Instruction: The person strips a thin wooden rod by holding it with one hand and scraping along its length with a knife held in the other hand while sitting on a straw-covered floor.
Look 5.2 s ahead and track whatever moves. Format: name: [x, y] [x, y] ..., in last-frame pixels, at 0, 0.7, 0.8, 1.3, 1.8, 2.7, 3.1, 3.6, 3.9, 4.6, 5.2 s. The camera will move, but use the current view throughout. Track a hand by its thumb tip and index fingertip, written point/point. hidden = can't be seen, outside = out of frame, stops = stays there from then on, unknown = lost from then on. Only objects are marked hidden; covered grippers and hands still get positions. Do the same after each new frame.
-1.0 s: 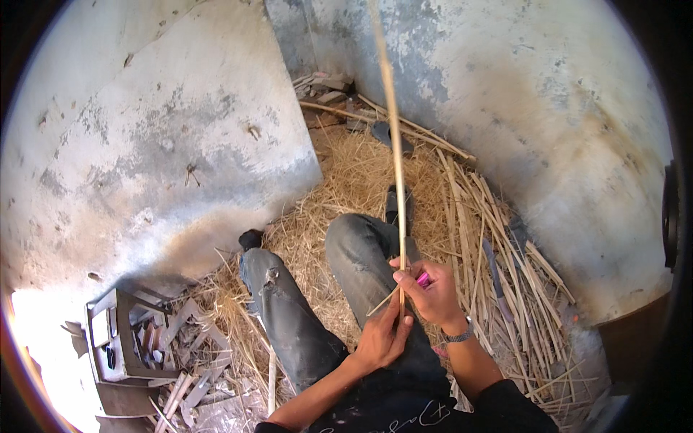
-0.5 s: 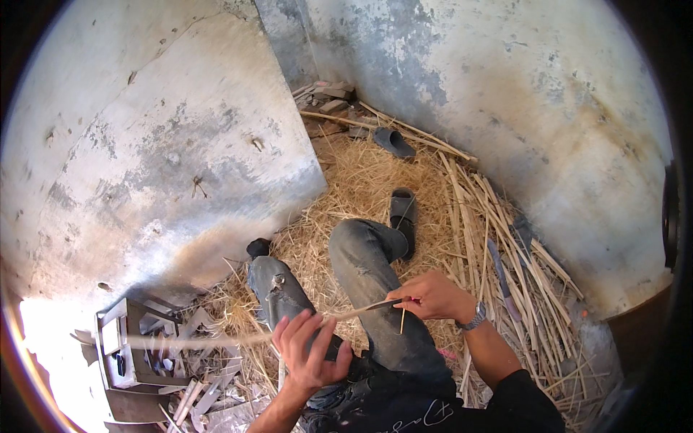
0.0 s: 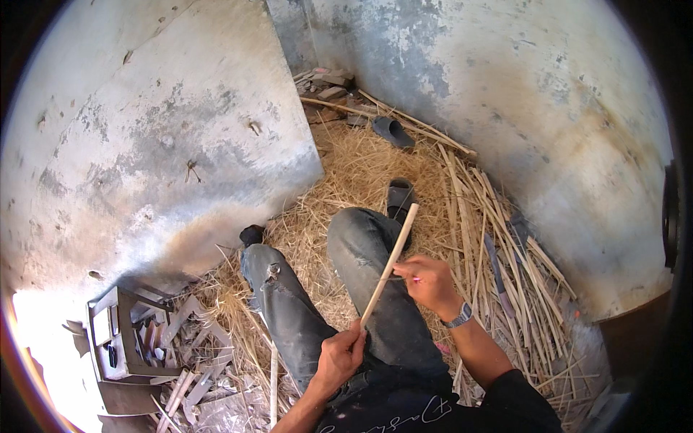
thin wooden rod: [368, 312] [364, 309] [364, 310] [359, 310] [362, 307] [364, 301] [358, 306] [372, 325] [364, 321] [353, 315] [354, 323]
knife with pink handle: [413, 278] [422, 244] [422, 240] [417, 227] [413, 220] [406, 209] [387, 233] [440, 153] [431, 153] [397, 222] [394, 214]
left hand: [363, 335]/[360, 323] [364, 320]/[368, 311] [363, 323]/[365, 313] [358, 325]/[358, 314] [360, 315]/[368, 305] [363, 309]/[373, 304] [356, 319]/[365, 320] [358, 345]/[370, 337] [354, 346]/[367, 336] [342, 337]/[357, 329] [341, 346]/[358, 339]
right hand: [406, 268]/[399, 261] [429, 248]/[420, 258] [429, 242]/[421, 253] [402, 237]/[405, 241] [429, 263]/[437, 272] [398, 218]/[416, 222] [386, 226]/[406, 228] [431, 161]/[440, 172] [429, 161]/[432, 179] [387, 231]/[407, 230] [389, 214]/[404, 226]

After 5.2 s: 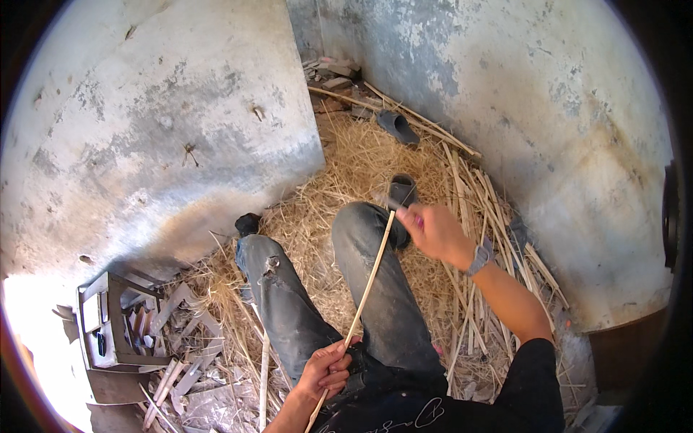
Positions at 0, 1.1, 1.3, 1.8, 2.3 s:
thin wooden rod: [355, 323] [357, 321] [359, 321] [361, 341] [366, 293]
knife with pink handle: [405, 212] [418, 205] [402, 243] [442, 194] [392, 274]
left hand: [340, 345]/[358, 339] [343, 353]/[356, 343] [348, 354]/[357, 341] [349, 373]/[352, 360] [366, 304]/[376, 304]
right hand: [401, 212]/[413, 226] [421, 206]/[433, 222] [401, 247]/[414, 254] [435, 198]/[445, 212] [387, 277]/[406, 278]

